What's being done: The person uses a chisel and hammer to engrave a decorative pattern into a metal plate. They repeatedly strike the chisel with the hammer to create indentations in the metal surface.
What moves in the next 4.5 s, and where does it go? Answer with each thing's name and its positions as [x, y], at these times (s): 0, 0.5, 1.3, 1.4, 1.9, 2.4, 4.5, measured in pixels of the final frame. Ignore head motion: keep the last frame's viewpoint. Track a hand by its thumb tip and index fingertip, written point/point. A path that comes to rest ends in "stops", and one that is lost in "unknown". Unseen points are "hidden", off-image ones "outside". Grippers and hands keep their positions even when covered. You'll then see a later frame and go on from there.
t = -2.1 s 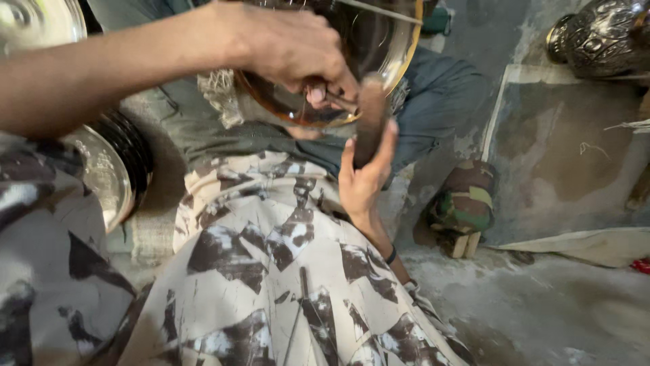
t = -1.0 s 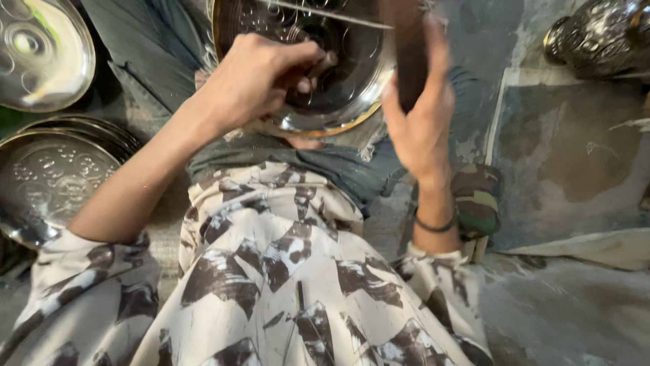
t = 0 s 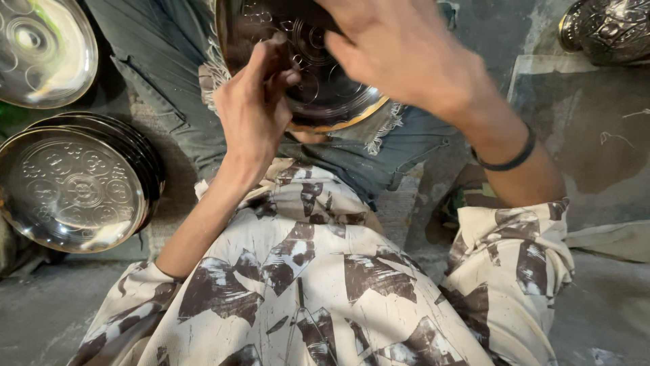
small metal chisel: [277, 55] [266, 77] [332, 58] [338, 60] [335, 62] [337, 71] [292, 66]
dark wooden hammering stick: [294, 26] [268, 31] [431, 59] [455, 52] [419, 57] [404, 67] [305, 31]
left hand: [277, 75]/[278, 43] [282, 72]/[271, 59] [307, 82]/[333, 51] [311, 81]/[331, 52] [309, 81]/[328, 57] [306, 89]/[334, 60] [301, 70]/[306, 47]

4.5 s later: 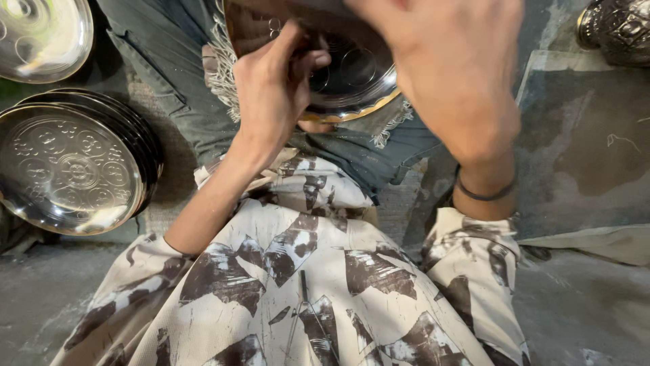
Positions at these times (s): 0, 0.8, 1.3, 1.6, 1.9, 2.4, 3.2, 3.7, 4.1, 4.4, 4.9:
small metal chisel: [299, 49] [334, 50] [362, 67] [365, 85] [359, 98] [351, 103] [365, 87] [364, 85] [360, 68] [351, 54] [351, 37]
dark wooden hammering stick: [315, 12] [381, 38] [441, 60] [447, 82] [421, 105] [383, 105] [463, 94] [404, 80] [443, 77] [386, 44] [412, 41]
left hand: [307, 54]/[314, 29] [316, 57]/[341, 34] [337, 73]/[362, 58] [342, 87]/[359, 77] [335, 97]/[377, 95] [329, 103]/[356, 103] [326, 77]/[378, 78] [343, 83]/[381, 79] [324, 75]/[359, 59] [311, 66]/[344, 44] [315, 65]/[337, 40]
right hand: [399, 36]/outside [411, 64]/[413, 2] [418, 90]/[467, 45] [399, 111]/[442, 87] [383, 133]/[442, 119] [374, 135]/[417, 117] [404, 123]/[467, 112] [400, 119]/[450, 92] [404, 107]/[448, 72] [407, 84]/[455, 41] [421, 76]/[453, 10]

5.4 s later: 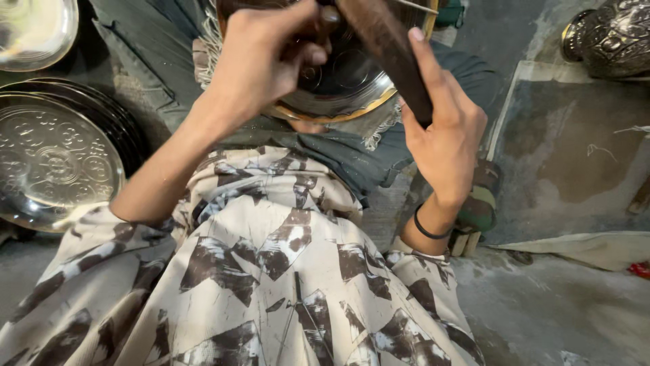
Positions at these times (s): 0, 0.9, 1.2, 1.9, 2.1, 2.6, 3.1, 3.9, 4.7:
small metal chisel: [321, 27] [291, 43] [294, 35] [295, 35] [300, 36] [323, 48] [343, 69] [340, 100] [322, 37]
dark wooden hammering stick: [389, 51] [338, 26] [387, 19] [367, 22] [383, 19] [357, 30] [413, 68] [393, 106] [438, 38]
left hand: [309, 47]/[320, 26] [296, 52]/[293, 27] [296, 53]/[291, 30] [295, 56]/[293, 34] [293, 59]/[298, 40] [311, 61]/[319, 45] [313, 78]/[340, 61] [319, 105]/[324, 97] [279, 55]/[312, 37]
right hand: [403, 94]/[423, 45] [397, 55]/[390, 0] [408, 27]/outside [390, 53]/outside [393, 55]/outside [396, 69]/[404, 24] [386, 104]/[440, 68] [361, 125]/[397, 103] [409, 59]/[463, 18]

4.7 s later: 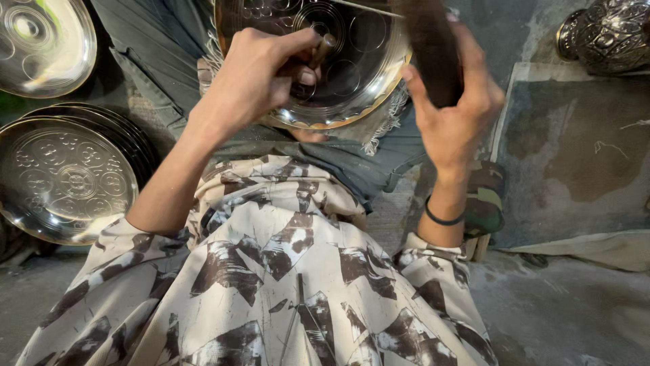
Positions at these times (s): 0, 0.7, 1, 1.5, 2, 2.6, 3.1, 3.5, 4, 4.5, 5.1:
small metal chisel: [321, 53] [306, 53] [290, 59] [272, 72] [314, 78] [360, 85] [358, 90] [346, 81] [341, 63] [328, 45] [304, 43]
dark wooden hammering stick: [433, 46] [387, 19] [310, 24] [268, 18] [442, 48] [425, 94] [429, 96] [429, 83] [440, 49] [369, 30] [321, 10]
left hand: [282, 72]/[312, 53] [293, 70]/[305, 50] [289, 73]/[295, 51] [288, 76]/[277, 64] [292, 40]/[288, 12] [332, 81]/[359, 76] [330, 84]/[365, 83] [325, 80]/[368, 73] [303, 73]/[343, 51] [311, 60]/[318, 43] [287, 59]/[307, 31]
right hand: [407, 67]/[456, 25] [372, 49]/[372, 3] [368, 35]/outside [369, 42]/[324, 3] [390, 92]/[449, 29] [378, 138]/[427, 112] [387, 122]/[447, 110] [391, 114]/[435, 76] [395, 87]/[438, 43] [385, 68]/[389, 19] [383, 39]/outside

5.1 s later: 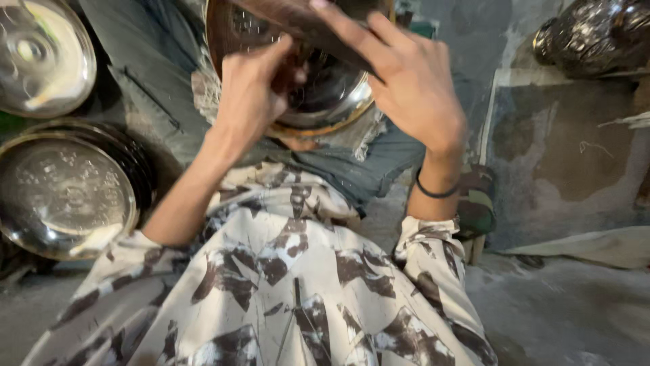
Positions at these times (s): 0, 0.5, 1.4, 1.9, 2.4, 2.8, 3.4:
small metal chisel: [295, 59] [294, 55] [147, 9] [189, 4] [265, 32] [325, 54] [344, 80]
dark wooden hammering stick: [310, 27] [396, 20] [437, 46] [444, 27] [456, 58] [454, 75] [469, 97]
round gold-rimmed metal plate: [301, 43] [301, 43] [314, 49] [314, 50] [302, 56] stops
left hand: [280, 74]/[297, 47] [277, 79]/[291, 55] outside [216, 3]/[218, 3] unknown
right hand: [370, 53]/[356, 13] [361, 16]/outside [385, 88]/[422, 64] [407, 45]/[439, 19] [412, 83]/[452, 53] [419, 113]/[467, 84] [408, 133]/[473, 114]

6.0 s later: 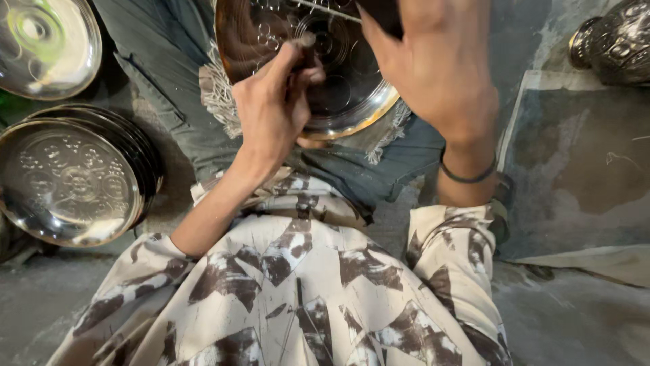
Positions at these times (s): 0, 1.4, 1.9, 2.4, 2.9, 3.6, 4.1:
small metal chisel: [303, 51] [295, 38] [315, 46] [344, 50] [349, 54] [322, 63] [326, 67]
dark wooden hammering stick: [384, 15] [355, 5] [349, 19] [388, 34] [448, 48] [428, 68] [479, 56]
left hand: [298, 74]/[307, 44] [307, 53]/[295, 22] [307, 65]/[317, 40] [305, 75]/[341, 45] [303, 84]/[339, 54] [313, 85]/[325, 52] [304, 84]/[324, 60]
right hand: [379, 37]/outside [393, 31]/outside [414, 49]/[401, 1] [410, 44]/[432, 14] [412, 54]/outside [389, 110]/[450, 62] [401, 93]/[470, 36]

